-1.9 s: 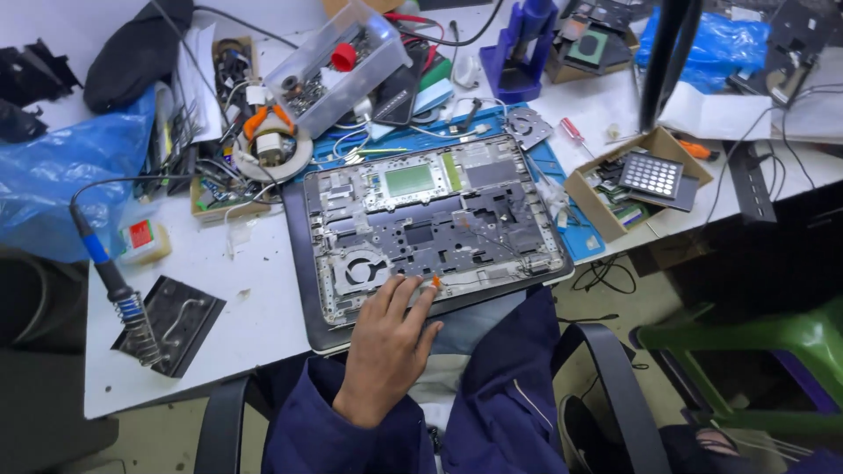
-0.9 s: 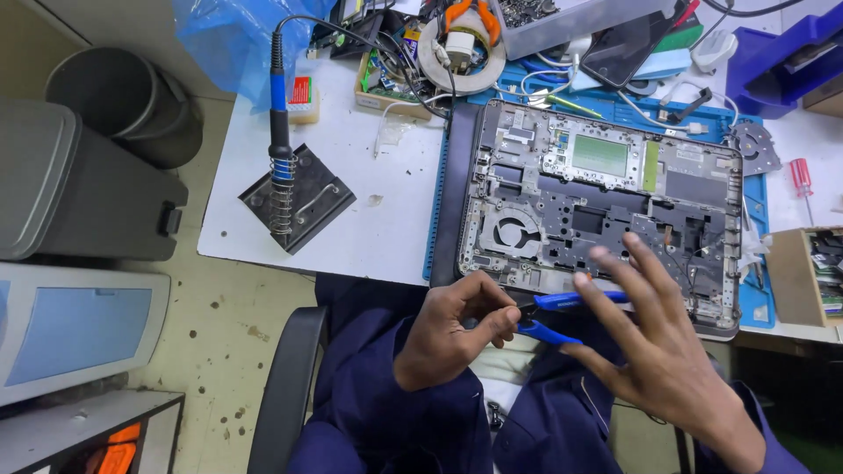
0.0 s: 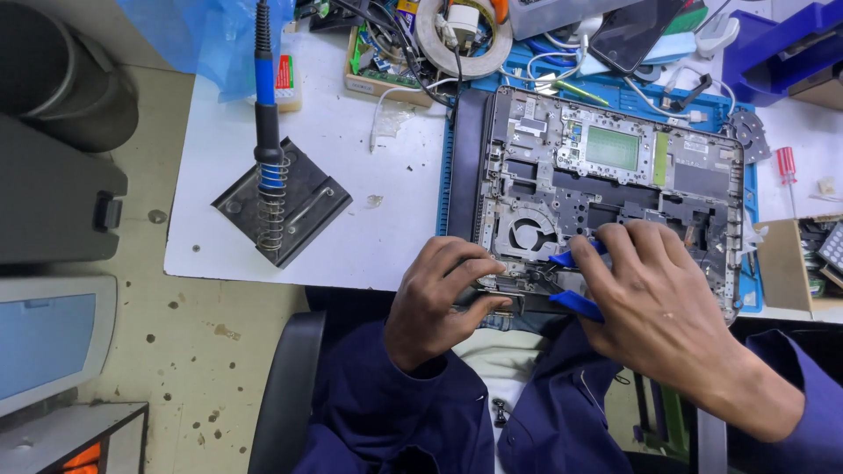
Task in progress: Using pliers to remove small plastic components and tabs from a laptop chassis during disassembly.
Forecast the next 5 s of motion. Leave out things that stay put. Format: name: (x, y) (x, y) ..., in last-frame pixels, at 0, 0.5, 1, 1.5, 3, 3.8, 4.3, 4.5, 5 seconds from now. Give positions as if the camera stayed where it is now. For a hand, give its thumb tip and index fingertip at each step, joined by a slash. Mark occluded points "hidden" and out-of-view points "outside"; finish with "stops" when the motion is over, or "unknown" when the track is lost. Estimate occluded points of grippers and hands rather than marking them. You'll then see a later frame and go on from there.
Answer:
blue-handled cutting pliers: (565, 280) (563, 277) (556, 275) (552, 272) (591, 280) (582, 292) stops
left hand: (510, 299)/(497, 270) (508, 296)/(493, 271) (510, 298)/(494, 260) (505, 298)/(492, 259) (511, 282)/(511, 268) (503, 287)/(509, 269) (508, 285)/(510, 274) stops
right hand: (595, 306)/(582, 244) (594, 306)/(582, 241) (602, 307)/(575, 237) (598, 304)/(573, 234) (589, 297)/(606, 261) (580, 307)/(598, 265) stops

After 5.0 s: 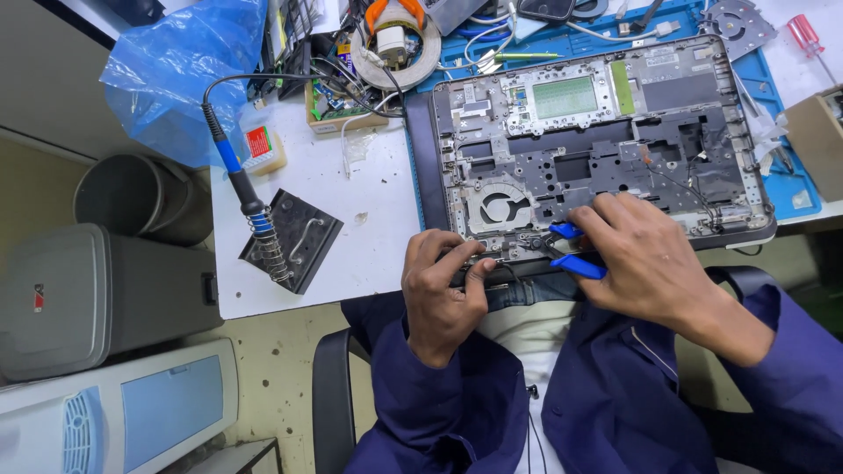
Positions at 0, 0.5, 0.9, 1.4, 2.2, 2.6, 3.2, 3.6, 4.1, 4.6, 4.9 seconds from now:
blue-handled cutting pliers: (565, 248) (565, 251) (566, 249) (566, 250) (531, 245) stops
open laptop chassis: (595, 155) (584, 147) (580, 147) (568, 152) (514, 155) stops
left hand: (482, 259)/(481, 251) (488, 264)/(478, 257) (497, 261)/(487, 256) (482, 258)/(476, 277) (452, 239)/(452, 239) stops
right hand: (564, 263)/(574, 224) (565, 268)/(575, 220) (568, 266)/(574, 218) (568, 265)/(573, 219) (582, 270)/(533, 202) (579, 271)/(542, 205) (578, 277)/(543, 206) (579, 273)/(542, 202) (559, 270)/(537, 201) (580, 263)/(535, 197) (577, 262)/(531, 193)

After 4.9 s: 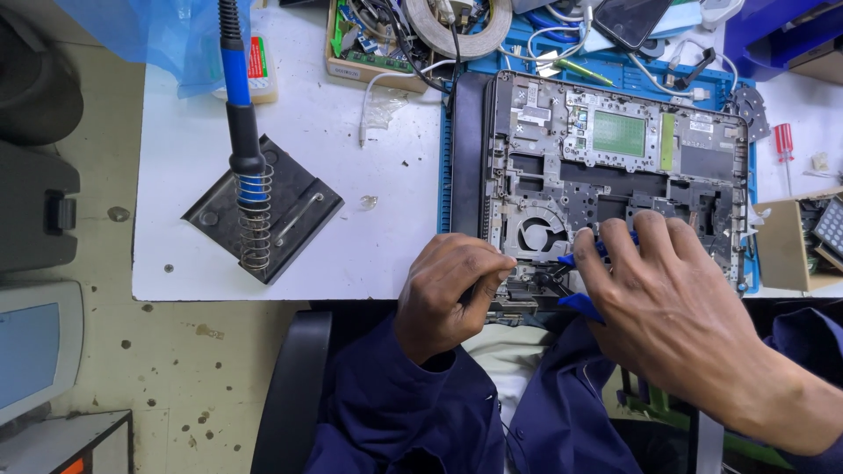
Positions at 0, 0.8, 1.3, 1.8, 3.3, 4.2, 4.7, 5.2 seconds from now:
blue-handled cutting pliers: (570, 280) (566, 284) (564, 282) (571, 283) (566, 280) (573, 279) (572, 277) (668, 260)
right hand: (607, 313)/(590, 233) (607, 276)/(600, 232) (613, 277)/(604, 242) (611, 306)/(607, 251) (599, 305)/(607, 263) (605, 302)/(599, 250) (583, 310)/(592, 252) (654, 288)/(671, 235)

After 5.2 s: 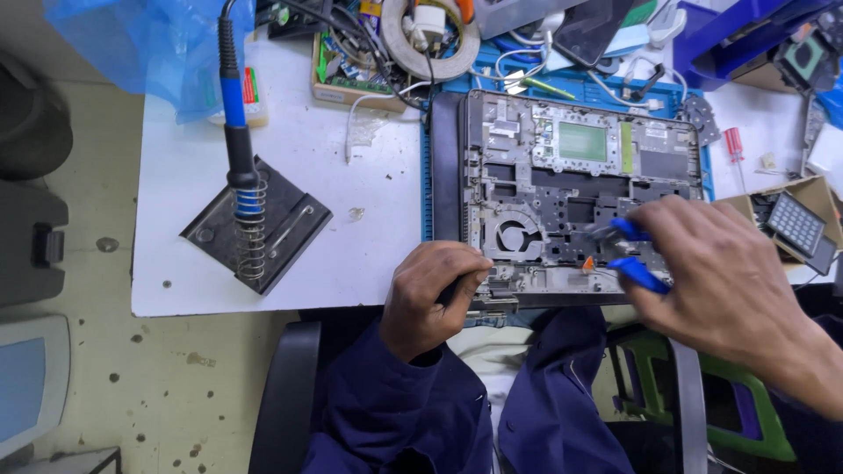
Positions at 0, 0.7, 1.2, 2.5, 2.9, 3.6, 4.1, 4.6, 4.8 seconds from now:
blue-handled cutting pliers: (630, 250) (716, 307) (639, 343) (731, 295) (739, 303) (668, 268) (661, 251) (649, 258) (650, 255)
open laptop chassis: (585, 199) (635, 223) (617, 234) (539, 282) (486, 221) (481, 232) (498, 232) (486, 226) (487, 226)
left hand: (485, 270)/(487, 267) (547, 295)/(505, 211) (565, 363)/(548, 331) (457, 275)/(440, 220) (442, 266)/(396, 212) (416, 279)/(375, 328) (543, 304)/(528, 275) (534, 296)/(524, 276) (534, 296)/(525, 277)
right hand: (619, 277)/(630, 228) (698, 312)/(705, 256) (627, 333)/(602, 314) (714, 307)/(661, 275) (707, 310)/(703, 277) (652, 288)/(681, 233) (629, 274)/(682, 212) (643, 292)/(672, 212) (642, 288)/(676, 219)

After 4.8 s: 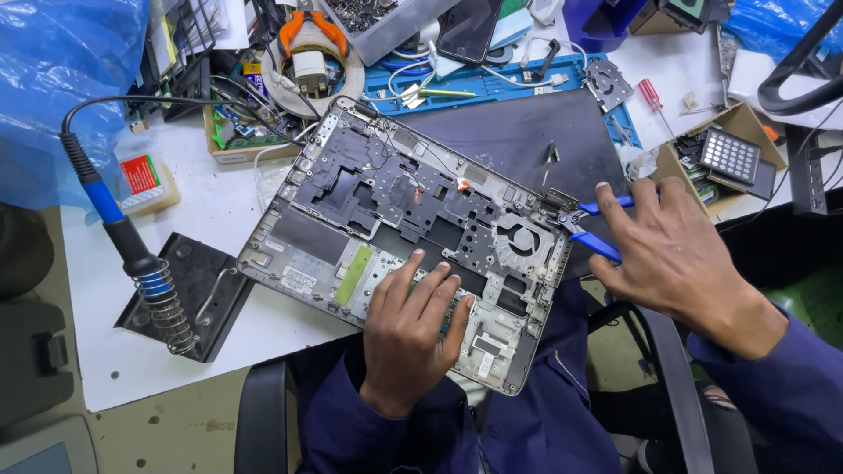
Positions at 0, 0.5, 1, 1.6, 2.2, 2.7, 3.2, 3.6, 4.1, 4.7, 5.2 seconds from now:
right hand: (588, 258)/(602, 182) (592, 251)/(609, 184) (604, 246)/(601, 177) (609, 235)/(603, 182) (600, 236)/(601, 182) (609, 232)/(603, 189) (602, 230)/(600, 189) (608, 230)/(599, 190) (608, 229)/(600, 187) (592, 239)/(601, 185) (593, 241)/(603, 186)

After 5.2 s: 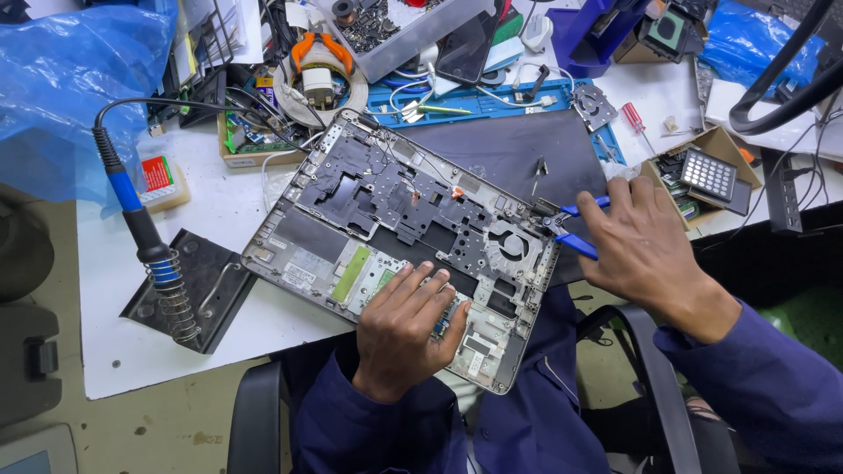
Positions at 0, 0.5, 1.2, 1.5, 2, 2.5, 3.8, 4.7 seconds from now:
right hand: (581, 251)/(589, 199) (592, 245)/(580, 189) (590, 231)/(563, 194) (600, 245)/(572, 198) (587, 239)/(567, 197) (587, 223)/(581, 209) (583, 215)/(584, 212) (580, 213)/(585, 214)

